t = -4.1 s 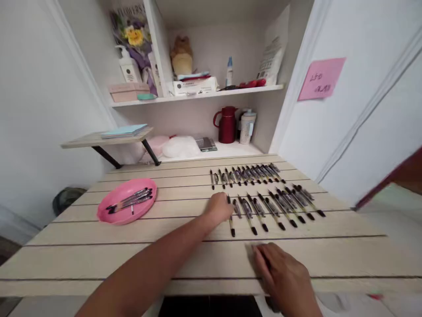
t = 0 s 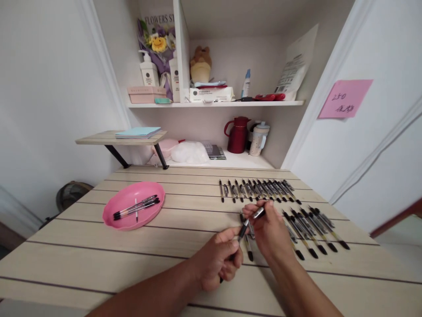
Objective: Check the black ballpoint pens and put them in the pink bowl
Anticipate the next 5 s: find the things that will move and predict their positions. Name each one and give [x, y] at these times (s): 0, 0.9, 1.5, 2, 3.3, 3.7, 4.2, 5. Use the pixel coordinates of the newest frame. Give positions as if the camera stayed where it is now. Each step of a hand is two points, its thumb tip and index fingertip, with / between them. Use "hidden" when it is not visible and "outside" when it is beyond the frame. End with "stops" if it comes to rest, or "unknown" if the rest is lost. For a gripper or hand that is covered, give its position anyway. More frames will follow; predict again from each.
black ballpoint pen: [237, 242] [216, 224] [223, 230] [225, 228] [221, 231] stops
clear pen cap with black clip: [258, 212] hidden hidden hidden hidden hidden [238, 222] [238, 222]
left hand: [241, 240]/[247, 232] [221, 217]/[222, 206] [228, 223]/[231, 216] [229, 224]/[234, 220] [227, 223]/[227, 220] stops
right hand: [269, 201]/[258, 203] [230, 216]/[232, 215] [235, 206]/[235, 215] [235, 203]/[230, 206] [226, 202]/[224, 206] [236, 196]/[238, 198] [248, 233]/[245, 234] [247, 235]/[248, 238]

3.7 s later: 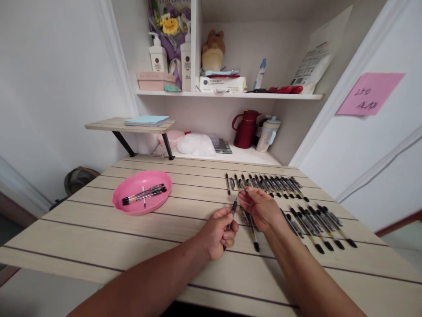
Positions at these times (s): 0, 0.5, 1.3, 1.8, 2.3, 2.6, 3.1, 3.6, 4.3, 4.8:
black ballpoint pen: [230, 223] [228, 221] [228, 221] [230, 220] [230, 221] [231, 222] [236, 223] [242, 221] [242, 222] [244, 226]
right hand: [247, 189]/[248, 191] [256, 226]/[253, 226] [255, 227]/[255, 230] [261, 229]/[260, 231] [254, 227]/[254, 231] [252, 225]/[254, 229] [271, 246]/[271, 253] [273, 251]/[271, 256] [266, 244]/[269, 252] [268, 245]/[269, 251]

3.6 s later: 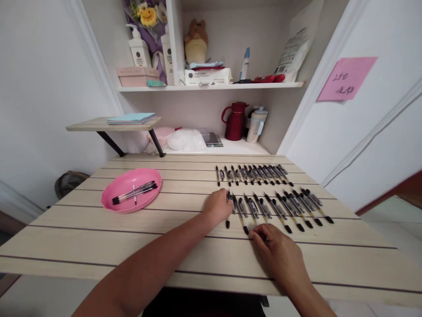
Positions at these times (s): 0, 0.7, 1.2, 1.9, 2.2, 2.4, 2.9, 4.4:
black ballpoint pen: hidden hidden hidden hidden hidden [144, 188] [222, 227] [200, 198]
left hand: [231, 202]/[231, 196] [230, 203]/[228, 200] [230, 207]/[230, 205] [141, 183]/[141, 177] [135, 201]/[138, 195] [135, 202]/[136, 199] [224, 227]/[226, 235] [205, 190]/[209, 186]
right hand: [256, 234]/[256, 239] [250, 229]/[254, 236] [252, 229]/[254, 234] [251, 243]/[252, 246] [251, 245]/[253, 244] [251, 245]/[253, 247] [245, 230]/[240, 220] [234, 181]/[235, 181]

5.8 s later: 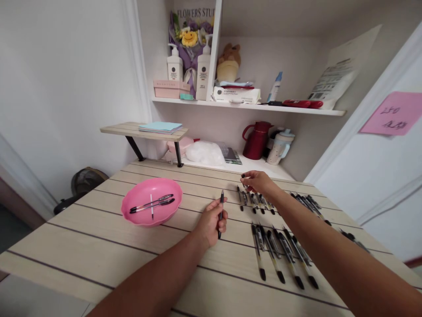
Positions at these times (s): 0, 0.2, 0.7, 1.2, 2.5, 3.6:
clear pen cap with black clip: [245, 179] [243, 180] [228, 190] [225, 191] hidden hidden
left hand: [225, 205]/[226, 200] [225, 205]/[227, 199] [225, 204]/[226, 200] [226, 205]/[227, 201] [229, 205]/[227, 210] [226, 205]/[228, 207]
right hand: [240, 180]/[241, 179] [239, 183]/[239, 182] [232, 194]/[232, 189] [232, 183]/[232, 191] [223, 189]/[225, 196] [234, 181]/[232, 181]

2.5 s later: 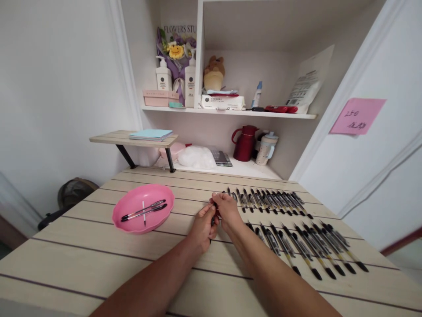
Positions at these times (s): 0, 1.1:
right hand: [212, 191]/[214, 198] [223, 183]/[221, 184]

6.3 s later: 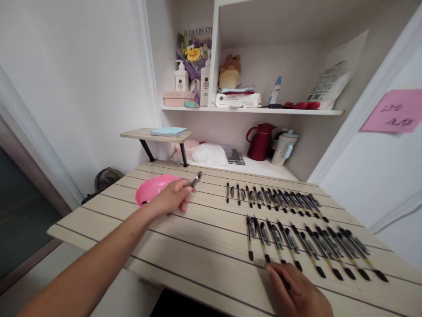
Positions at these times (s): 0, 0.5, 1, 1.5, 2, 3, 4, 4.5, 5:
black ballpoint pen: [187, 191] [253, 264] [253, 275] [229, 262] [227, 259] [227, 260] [227, 262] [225, 257] [225, 255]
clear pen cap with black clip: hidden hidden [277, 246] [248, 222] [240, 217] [239, 220] [235, 218] stops
left hand: [192, 193]/[194, 197] [263, 276]/[265, 276] [262, 281]/[267, 282] [239, 248]/[242, 247] [236, 246]/[241, 247] [237, 246]/[240, 248] [237, 244]/[238, 250] [235, 239]/[234, 245] [234, 236]/[234, 242]

